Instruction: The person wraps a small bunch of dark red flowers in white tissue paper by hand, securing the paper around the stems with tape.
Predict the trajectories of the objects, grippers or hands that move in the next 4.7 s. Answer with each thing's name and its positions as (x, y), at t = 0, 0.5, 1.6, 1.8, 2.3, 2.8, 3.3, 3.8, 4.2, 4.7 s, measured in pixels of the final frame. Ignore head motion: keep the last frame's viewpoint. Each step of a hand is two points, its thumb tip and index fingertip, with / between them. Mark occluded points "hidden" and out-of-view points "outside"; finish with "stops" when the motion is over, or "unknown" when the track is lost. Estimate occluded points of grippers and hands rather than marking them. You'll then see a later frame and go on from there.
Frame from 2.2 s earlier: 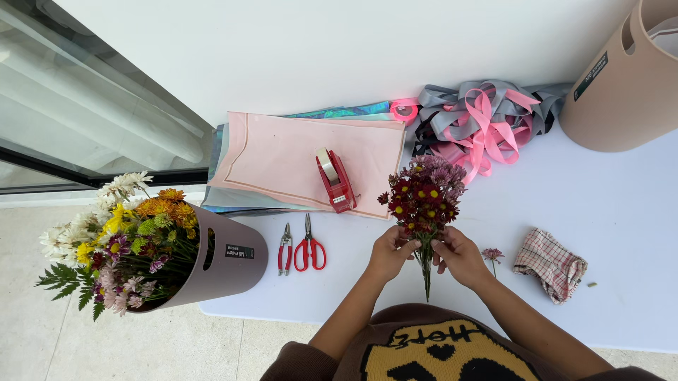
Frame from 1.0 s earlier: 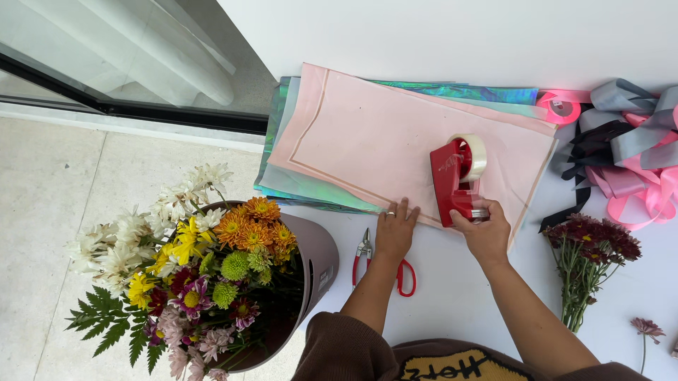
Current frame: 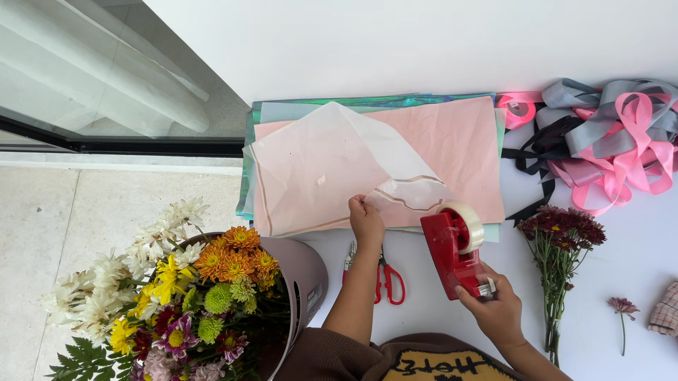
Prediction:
bunch of dark red flowers: (557, 265) (557, 265) (557, 265) (557, 265) (557, 265) (557, 265) (557, 265) (557, 265) (668, 255) hidden
white tissue paper with gold border: (344, 175) (332, 163) (600, 239) (600, 243) (540, 222) (515, 209) (517, 251) (476, 234) (449, 256) (568, 274)
red tape dispenser: (456, 251) (437, 193) stops
pink wrapping paper sheet: (408, 153) (408, 153) (408, 153) (390, 159) (370, 155) (365, 161) (393, 170) stops
left hand: (363, 206)/(367, 201) (345, 210)/(352, 206) (488, 288)/(503, 272) (440, 242)/(406, 232) (360, 205)/(359, 204) (362, 213)/(356, 215) (457, 265)/(437, 256) (404, 274)/(396, 258) (381, 298)/(373, 283) (570, 329)/(576, 306)
right hand: (460, 292)/(477, 279) (423, 227)/(453, 216) (509, 277)/(510, 261) (474, 269)/(475, 259) (463, 208)/(442, 221) (451, 218)/(442, 230) (445, 281)/(438, 278) (563, 313)/(562, 306) (674, 311)/(674, 297) (620, 338)/(621, 354)

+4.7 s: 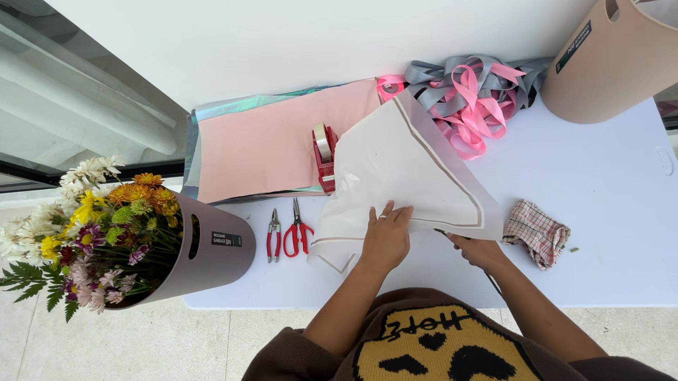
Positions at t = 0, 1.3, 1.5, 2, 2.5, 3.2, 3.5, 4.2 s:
bunch of dark red flowers: hidden (439, 186) (433, 203) (438, 195) (434, 205) (400, 182) stops
white tissue paper with gold border: (397, 185) (408, 230) (412, 235) (418, 232) (410, 234) (412, 243) stops
left hand: (403, 227)/(410, 211) (442, 282)/(434, 249) (426, 266)/(425, 251) (346, 236)/(337, 247) (321, 251)/(314, 251) (392, 266)/(381, 237) (401, 269)/(390, 239) (402, 267)/(390, 238)
right hand: (454, 236)/(459, 250) (451, 222)/(458, 216) (443, 231)/(447, 227) (446, 227)/(453, 224) (443, 232)/(449, 229) (407, 220)/(405, 209) (397, 210)/(403, 204) (397, 211)/(413, 206)

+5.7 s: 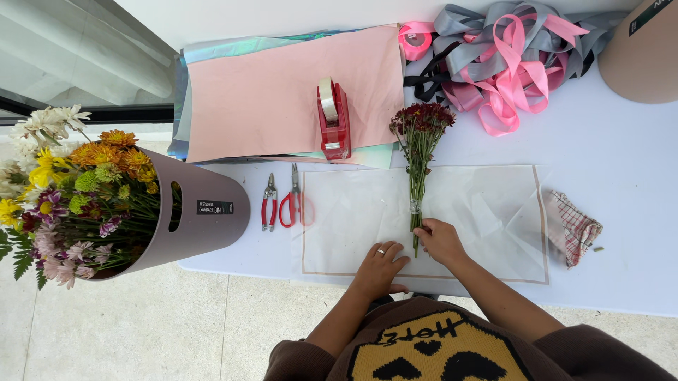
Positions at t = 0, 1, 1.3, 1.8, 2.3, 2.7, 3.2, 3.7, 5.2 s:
white tissue paper with gold border: (422, 224) (422, 224) (428, 230) (420, 221) (424, 214) (423, 216) (417, 226) (407, 217) (406, 218)
left hand: (406, 291)/(406, 260) (406, 290)/(411, 271) (410, 279)/(408, 278) (399, 259)/(392, 256) (331, 249)/(339, 243) (333, 241)/(329, 238) (310, 263)/(321, 238) (296, 243)/(302, 239) (278, 211)/(284, 213)
right hand: (418, 231)/(419, 230) (414, 212)/(423, 207) (410, 217)/(428, 208) (433, 259)/(426, 254) (446, 235)/(444, 234) (452, 239)/(445, 228) (369, 254)/(369, 253) (371, 246)/(364, 235) (469, 245)/(471, 234)

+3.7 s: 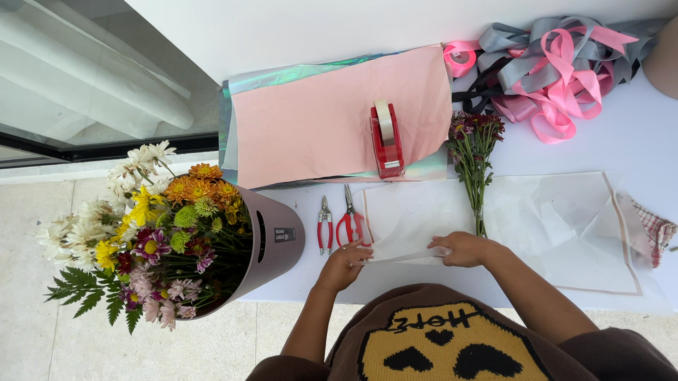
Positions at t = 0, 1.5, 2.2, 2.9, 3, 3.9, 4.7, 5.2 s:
bunch of dark red flowers: (475, 167) (475, 167) (475, 167) (468, 162) (462, 162) (464, 162) (469, 164) (469, 164)
white tissue paper with gold border: (487, 228) (475, 229) (473, 226) (469, 229) (468, 229) (473, 226) stops
left hand: (363, 262)/(371, 259) (342, 232)/(347, 233) (344, 229)/(331, 224) (482, 220)/(476, 215) (480, 218)/(473, 214) (482, 212)/(477, 211) (469, 249)/(470, 227) (479, 259)/(476, 232)
right hand: (448, 261)/(434, 250) (545, 252)/(542, 241) (573, 235)/(568, 230) (556, 205)/(554, 206) (554, 204)/(554, 205) (490, 239)/(488, 232) (493, 242)/(487, 233) (494, 241)/(486, 227)

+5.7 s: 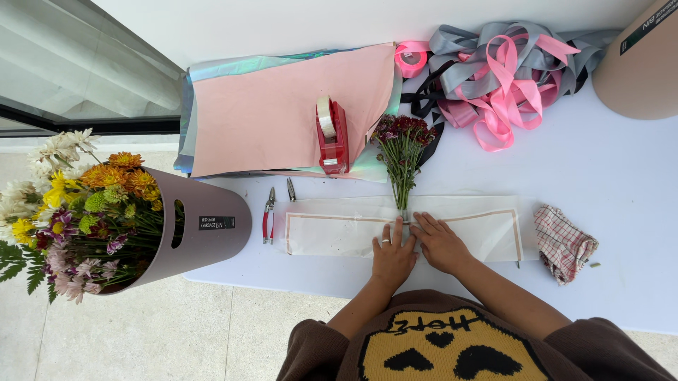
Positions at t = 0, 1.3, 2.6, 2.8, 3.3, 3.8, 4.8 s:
left hand: (414, 255)/(413, 236) (413, 249)/(396, 221) (408, 244)/(413, 224) (412, 248)/(417, 226) (422, 255)/(412, 224) (420, 251)/(409, 222) (426, 254)/(410, 219)
right hand: (423, 244)/(412, 228) (415, 209)/(419, 213) (432, 236)/(443, 221) (419, 243)/(428, 218) (422, 254)/(439, 223) (481, 260)/(488, 238) (425, 254)/(431, 230)

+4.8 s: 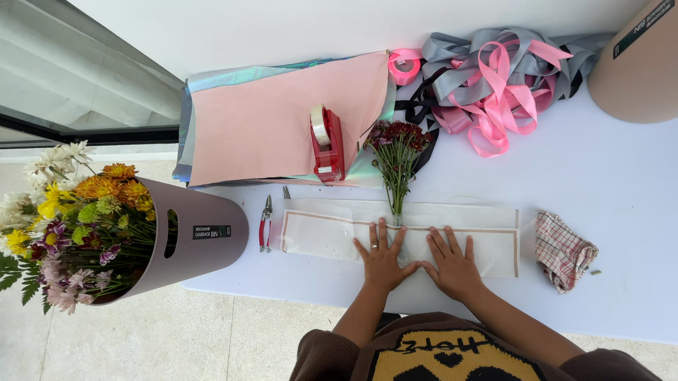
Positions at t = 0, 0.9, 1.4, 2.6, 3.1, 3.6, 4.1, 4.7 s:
red tape dispenser: (326, 144) (325, 144) (314, 149) (317, 155) stops
left hand: (420, 262)/(404, 227) (396, 253)/(391, 229) (399, 254)/(398, 227) (388, 251)/(390, 223) (388, 256)/(386, 229) (406, 262)/(395, 224) (414, 267)/(400, 221) (414, 268)/(404, 220)
right hand: (421, 262)/(427, 238) (316, 163)/(317, 162) (313, 164)/(313, 169) (326, 189)/(331, 195) (334, 184)/(344, 193) (376, 199)/(393, 207) (415, 221)/(425, 224) (413, 217)/(425, 216)

